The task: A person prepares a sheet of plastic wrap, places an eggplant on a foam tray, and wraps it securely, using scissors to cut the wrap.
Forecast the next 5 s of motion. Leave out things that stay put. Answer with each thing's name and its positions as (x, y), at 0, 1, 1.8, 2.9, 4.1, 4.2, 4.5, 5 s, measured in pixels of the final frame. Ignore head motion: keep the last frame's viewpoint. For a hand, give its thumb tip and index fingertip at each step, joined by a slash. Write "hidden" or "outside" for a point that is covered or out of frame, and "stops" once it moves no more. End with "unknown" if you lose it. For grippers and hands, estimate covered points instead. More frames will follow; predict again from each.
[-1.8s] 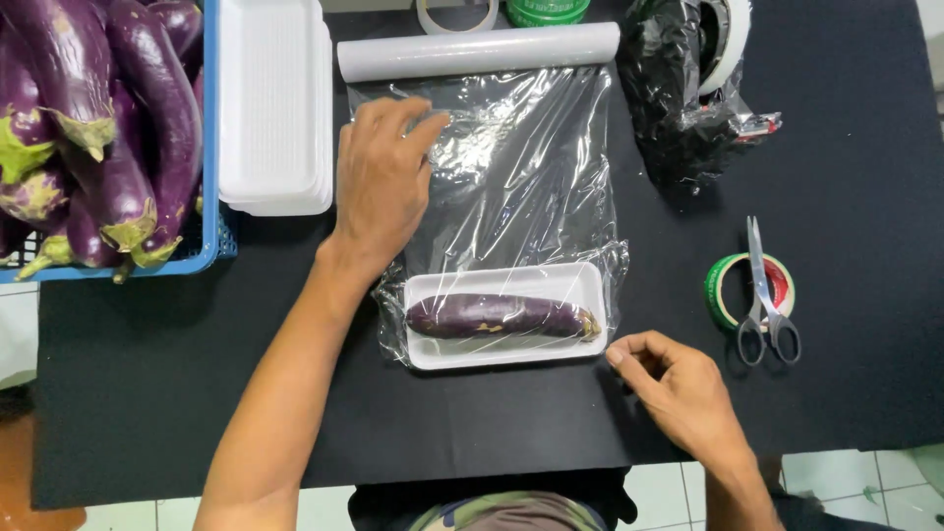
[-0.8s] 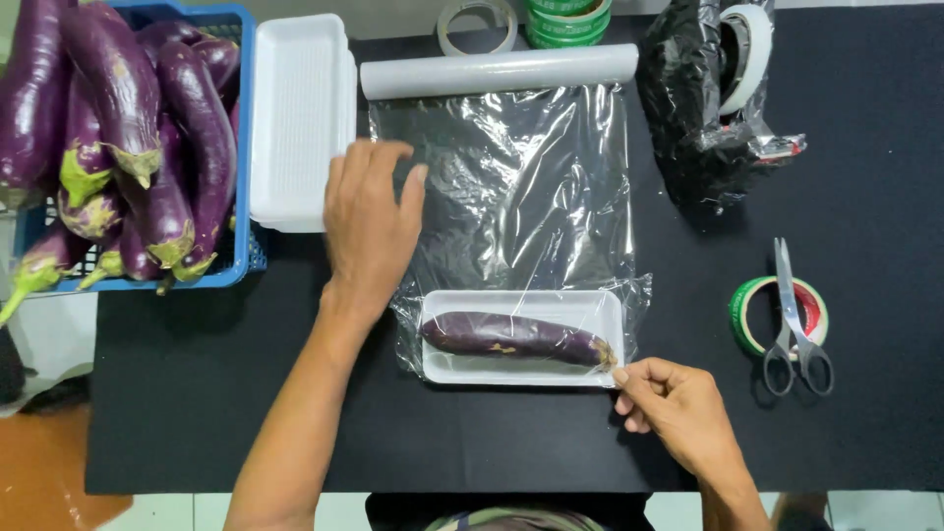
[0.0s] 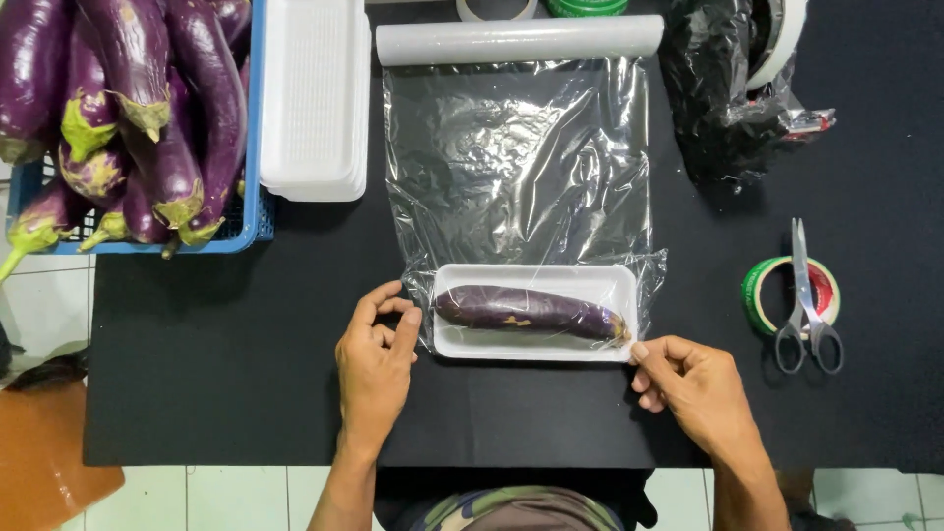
clear plastic wrap sheet: (524, 218) (523, 217) (524, 226) (525, 230) (527, 225) (526, 225) (529, 225) (528, 243)
left hand: (409, 313)/(405, 293) (410, 295)/(414, 295) (419, 340)/(425, 344) (420, 350)/(426, 353) (428, 347)/(439, 341) (431, 349)/(441, 338) (436, 354)/(444, 344) (433, 363)/(440, 370)
right hand: (639, 345)/(636, 372) (657, 240)/(656, 247) (654, 323)/(650, 328) (660, 344)/(658, 347) (651, 342)/(640, 337) (650, 342)/(639, 336) (656, 340)/(644, 338) (651, 354)/(647, 362)

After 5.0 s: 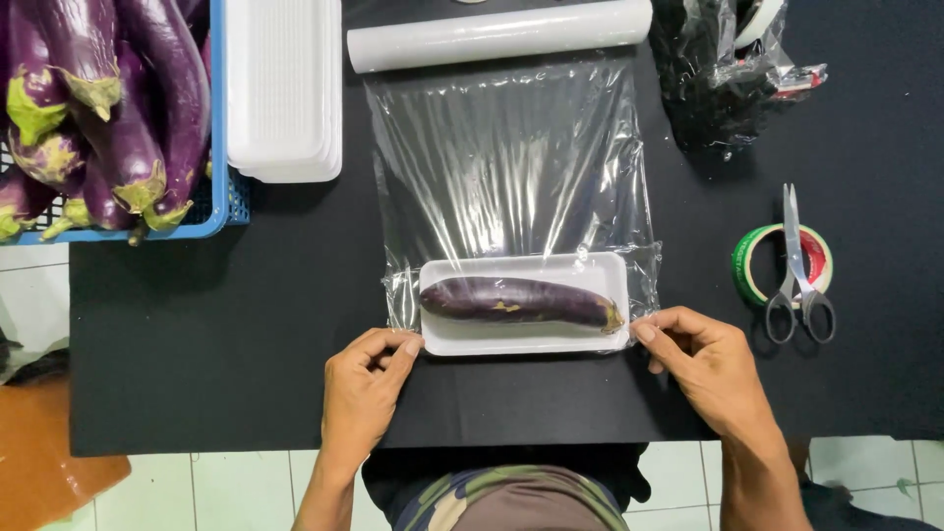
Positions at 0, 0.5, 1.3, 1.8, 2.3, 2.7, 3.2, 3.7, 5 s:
roll of plastic wrap: (499, 35) (499, 35) (500, 17) (495, 5) stops
clear plastic wrap sheet: (513, 218) (515, 218) (512, 217) (512, 217) (508, 227) (507, 236) (504, 238) (510, 234) (515, 237)
gray-handled scissors: (795, 270) (795, 270) (794, 270) (796, 268) (798, 255) (743, 221) (736, 216) (727, 205) (687, 194)
left hand: (415, 342)/(423, 350) (393, 347)/(396, 354) (445, 79)/(464, 42) (458, 34)/outside (625, 158)/(643, 155) (621, 181)/(644, 186) (611, 189)/(613, 204) (644, 189)/(639, 191) (647, 173)/(651, 184)
right hand: (638, 327)/(634, 335) (655, 325)/(656, 338) (801, 321)/(812, 308) (794, 323)/(811, 284) (808, 301)/(774, 274) (765, 247)/(730, 247) (764, 242)/(719, 238) (757, 235)/(702, 223) (708, 231)/(671, 221)

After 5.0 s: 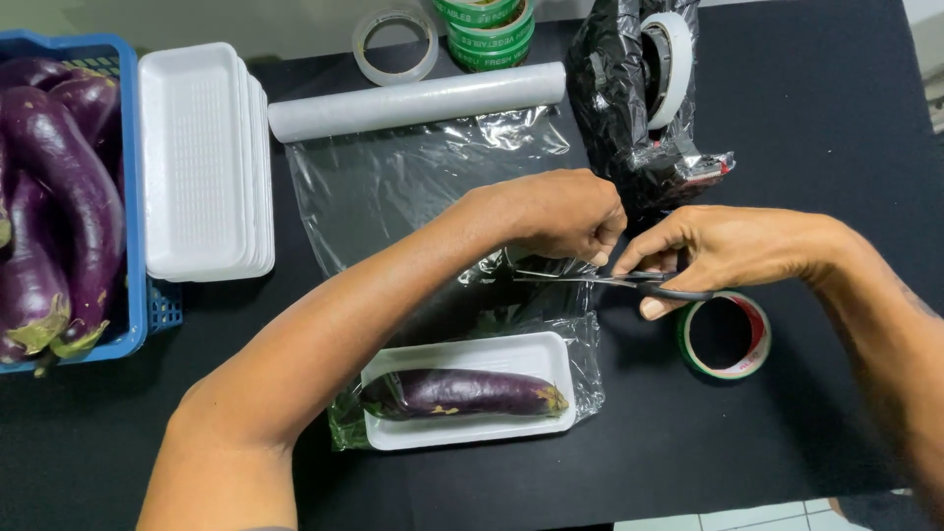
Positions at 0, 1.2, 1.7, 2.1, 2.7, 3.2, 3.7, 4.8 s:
clear plastic wrap sheet: (462, 317) (461, 321) (460, 323) (460, 326) (456, 332) (458, 336) (462, 352) (466, 366)
gray-handled scissors: (619, 282) (569, 285) (547, 295) (534, 297) (514, 298) (494, 301) (454, 307) (286, 318)
left hand: (585, 252)/(589, 262) (598, 235)/(599, 240) (601, 233)/(597, 238) (594, 227)/(597, 237) (593, 215)/(591, 229) (596, 213)/(598, 228) (622, 225)/(619, 229) (631, 229)/(629, 230)
right hand: (643, 318)/(611, 300) (599, 325)/(574, 306) (572, 336)/(549, 309) (558, 340)/(542, 304) (537, 337)/(515, 299) (511, 339)/(495, 304) (462, 347)/(488, 311) (355, 332)/(361, 294)

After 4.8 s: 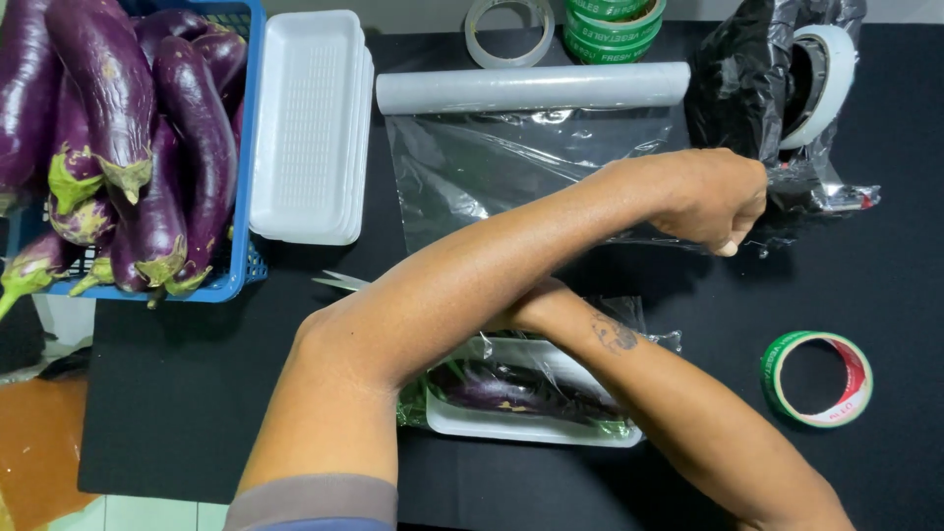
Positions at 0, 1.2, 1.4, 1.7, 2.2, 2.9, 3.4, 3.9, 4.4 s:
gray-handled scissors: (376, 289) (821, 363) stops
left hand: (727, 249)/(726, 250) (471, 88)/(481, 84) (472, 90)/(482, 80) (471, 105)/(472, 81) (466, 105)/(477, 66) (455, 120)/(468, 87) (453, 108)/(469, 85) (451, 195)/(457, 168) (456, 297)/(471, 276)
right hand: (435, 313)/(442, 275) (814, 418)/(852, 400) (743, 338)/(755, 309) (638, 106)/(633, 77) (636, 100)/(641, 72) (634, 116)/(621, 83) (635, 109)/(638, 76) (658, 249)/(651, 229) (611, 325)/(603, 317)

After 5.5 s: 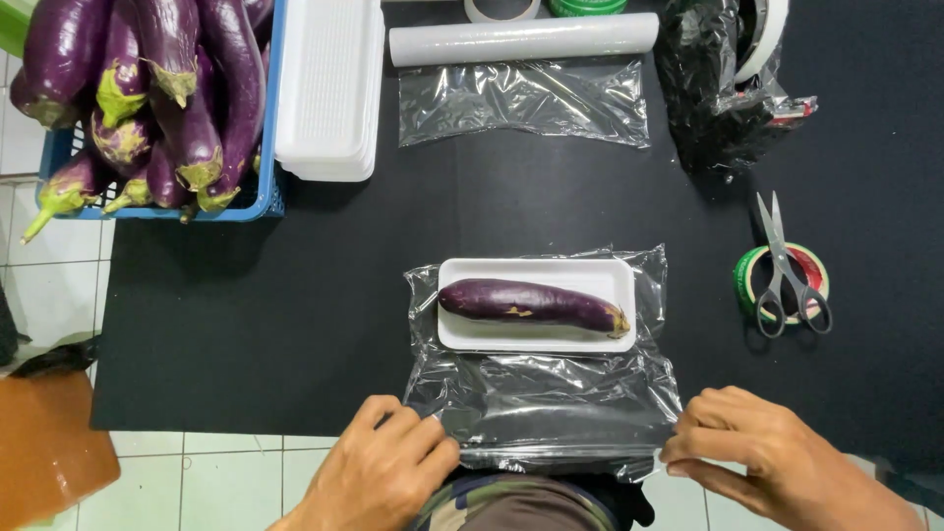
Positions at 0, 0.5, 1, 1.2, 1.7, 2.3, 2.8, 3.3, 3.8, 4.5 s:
clear plastic wrap sheet: (538, 372) (533, 377) (531, 373) (530, 373) (529, 366) (531, 347) (531, 312) (529, 309) (525, 314) (518, 314)
white foam tray: (537, 305) (537, 305) (537, 305) (537, 305) (537, 305) (536, 282) (534, 246) (533, 246) (530, 253) (527, 244)
purple eggplant: (533, 302) (533, 302) (533, 302) (533, 302) (533, 302) (532, 279) (530, 242) (530, 243) (526, 251) (523, 241)
left hand: (435, 439)/(436, 460) (437, 475)/(439, 494) (406, 352)/(400, 345) (414, 288)/(411, 286) (411, 263)/(415, 265) (417, 244)/(421, 247) (419, 210)/(424, 212) (416, 208)/(423, 213) (417, 205)/(420, 210) (417, 197)/(422, 198)
right hand: (672, 466)/(666, 464) (645, 481)/(632, 472) (680, 406)/(682, 382) (658, 267)/(659, 253) (641, 245)/(639, 248) (638, 213)/(637, 217) (565, 234)/(567, 186) (491, 283)/(497, 284) (489, 289)/(493, 295) (508, 188)/(513, 197)

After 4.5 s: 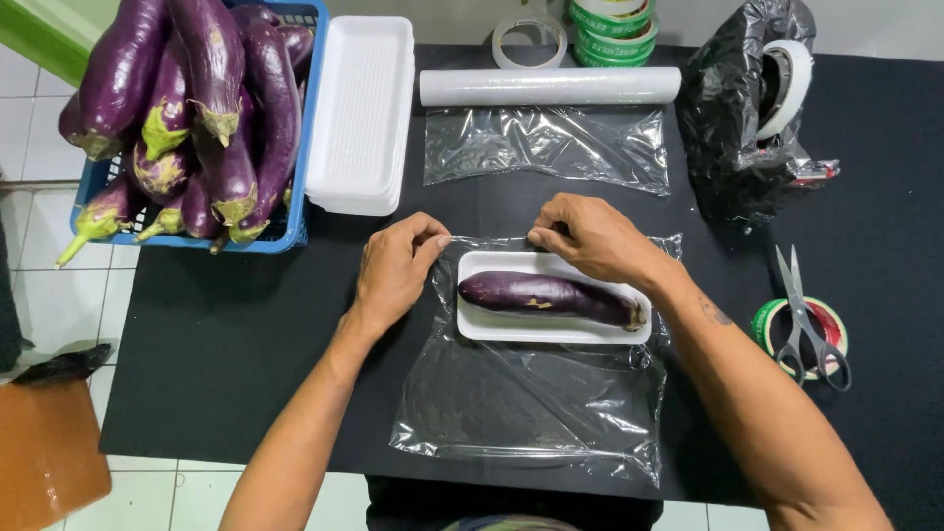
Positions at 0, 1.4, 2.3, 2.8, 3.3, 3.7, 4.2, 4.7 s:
white foam tray: (553, 298) (553, 298) (553, 298) (553, 298) (553, 298) (553, 298) (550, 282) (552, 275)
purple eggplant: (550, 295) (550, 295) (550, 295) (550, 295) (550, 295) (550, 295) (546, 280) (548, 275)
left hand: (444, 237)/(448, 238) (417, 380)/(410, 389) (421, 325)/(428, 318) (453, 231)/(451, 224) (466, 233)/(469, 219) (472, 241)/(476, 234) (467, 239)/(473, 239) (464, 236)/(471, 237)
right hand: (534, 233)/(538, 242) (434, 227)/(455, 236) (565, 222)/(557, 218) (642, 242)/(638, 235) (611, 236)/(608, 227) (608, 240)/(604, 235) (627, 243)/(620, 243) (633, 235)/(630, 232)

